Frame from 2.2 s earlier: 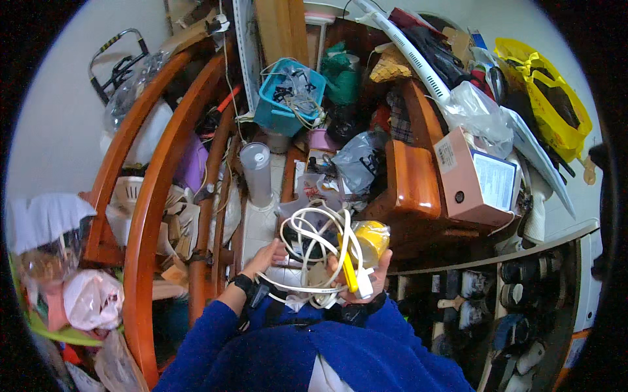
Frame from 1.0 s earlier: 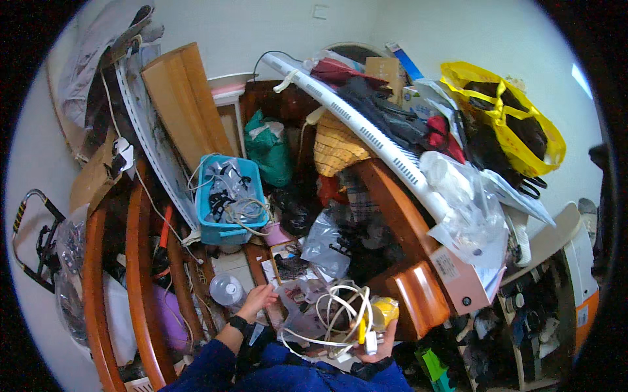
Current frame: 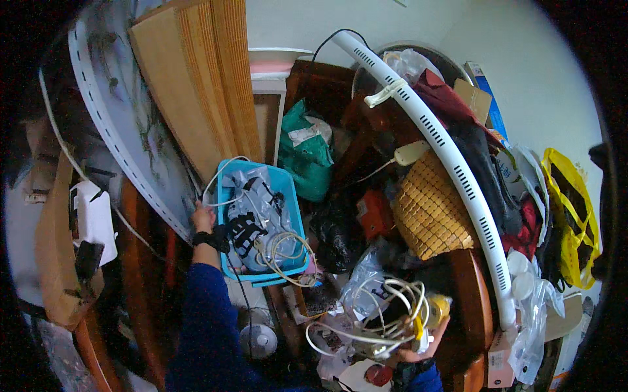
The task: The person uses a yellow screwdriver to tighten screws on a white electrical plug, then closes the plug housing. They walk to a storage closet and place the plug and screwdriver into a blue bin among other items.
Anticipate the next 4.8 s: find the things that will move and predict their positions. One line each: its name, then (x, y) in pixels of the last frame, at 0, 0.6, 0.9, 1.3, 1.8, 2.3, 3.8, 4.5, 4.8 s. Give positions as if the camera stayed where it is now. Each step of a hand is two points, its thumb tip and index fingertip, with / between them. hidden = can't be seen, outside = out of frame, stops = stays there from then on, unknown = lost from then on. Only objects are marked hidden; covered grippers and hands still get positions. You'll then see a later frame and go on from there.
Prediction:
white extension cord bundle with yellow screwdriver and tape roll: (397, 318) (341, 167) (275, 222) (260, 219) (258, 221) (259, 232) (267, 233) stops
thin white cable: (220, 181) (274, 254) hidden hidden hidden hidden hidden hidden hidden
left hand: (198, 198)/(208, 206) (256, 271)/(253, 271) (255, 261)/(238, 244) (259, 257)/(246, 235) (252, 248)/(243, 242) (249, 255)/(240, 251) (328, 168)/(323, 163) (281, 48)/(270, 46) (300, 59)/(289, 53)
right hand: (450, 319)/(426, 307) (408, 161)/(366, 142) (301, 206)/(285, 209) (266, 218)/(260, 221) (284, 201)/(274, 210) (269, 255)/(281, 237) (482, 246)/(489, 214) (447, 208)/(469, 178) (447, 209)/(466, 181)

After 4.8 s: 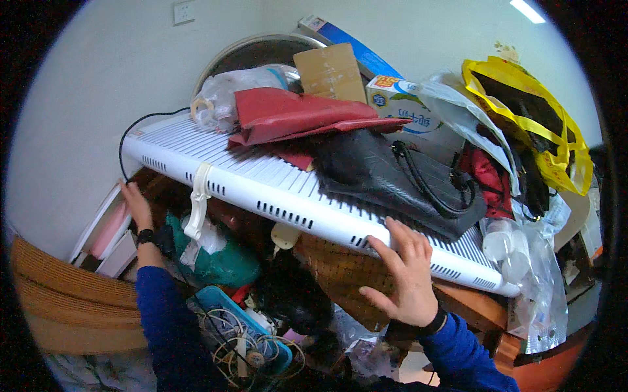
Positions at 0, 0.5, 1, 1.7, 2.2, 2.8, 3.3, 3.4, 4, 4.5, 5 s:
black power cord with plug: (122, 152) (139, 197) (150, 309) (347, 311) (530, 202) (504, 249) hidden hidden hidden hidden hidden
left hand: (131, 184)/(121, 181) (181, 235)/(181, 238) (67, 185)/(81, 195) (179, 45)/(164, 57) (371, 84)/(393, 100) (419, 206)/(406, 188) outside outside (340, 388)/(336, 380) (385, 366)/(382, 365) (450, 381)/(445, 382)
right hand: (368, 289)/(375, 238) (370, 290)/(375, 245) (371, 282)/(375, 240) (340, 322)/(314, 300) (509, 266)/(486, 263) (499, 247)/(493, 241) unknown

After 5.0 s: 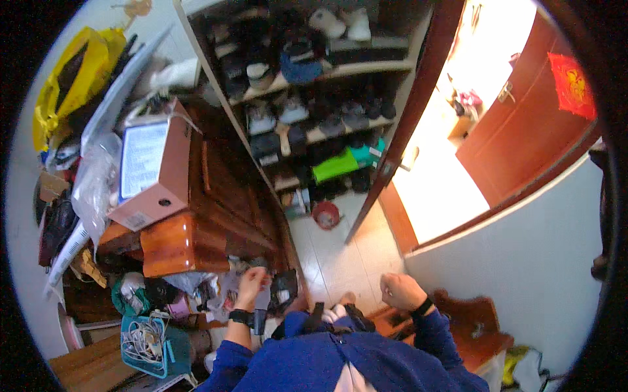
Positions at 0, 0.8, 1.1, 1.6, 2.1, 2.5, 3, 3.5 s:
wooden door with frosted glass panel: (417, 103) (415, 55) (416, 31) (409, 36) (374, 22) (361, 36) (388, 71) (416, 76)
left hand: (262, 269)/(265, 272) (422, 183)/(426, 162) (423, 186)/(425, 153) (426, 168)/(410, 153) (418, 148)/(388, 132) (404, 138)/(393, 155) (391, 146)/(393, 168) (418, 164)/(421, 183)
right hand: (384, 293)/(386, 290) (448, 259)/(449, 251) (446, 198)/(443, 188) (432, 105)/(423, 101) (432, 78)/(423, 81) (434, 74)/(421, 80) (454, 81)/(446, 87) (466, 71)/(456, 77)

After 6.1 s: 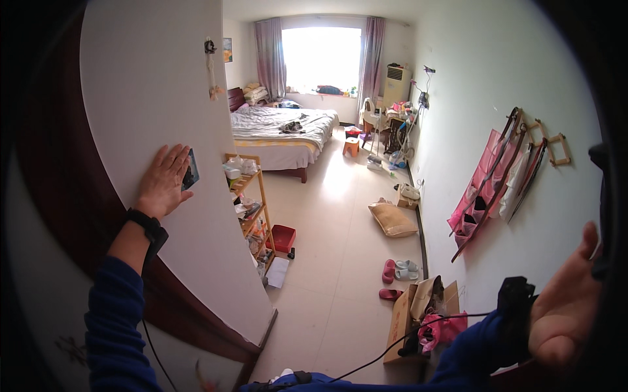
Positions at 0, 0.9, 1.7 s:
left hand: (190, 192)/(189, 157) (225, 192)/(206, 167) (302, 251)/(300, 244)

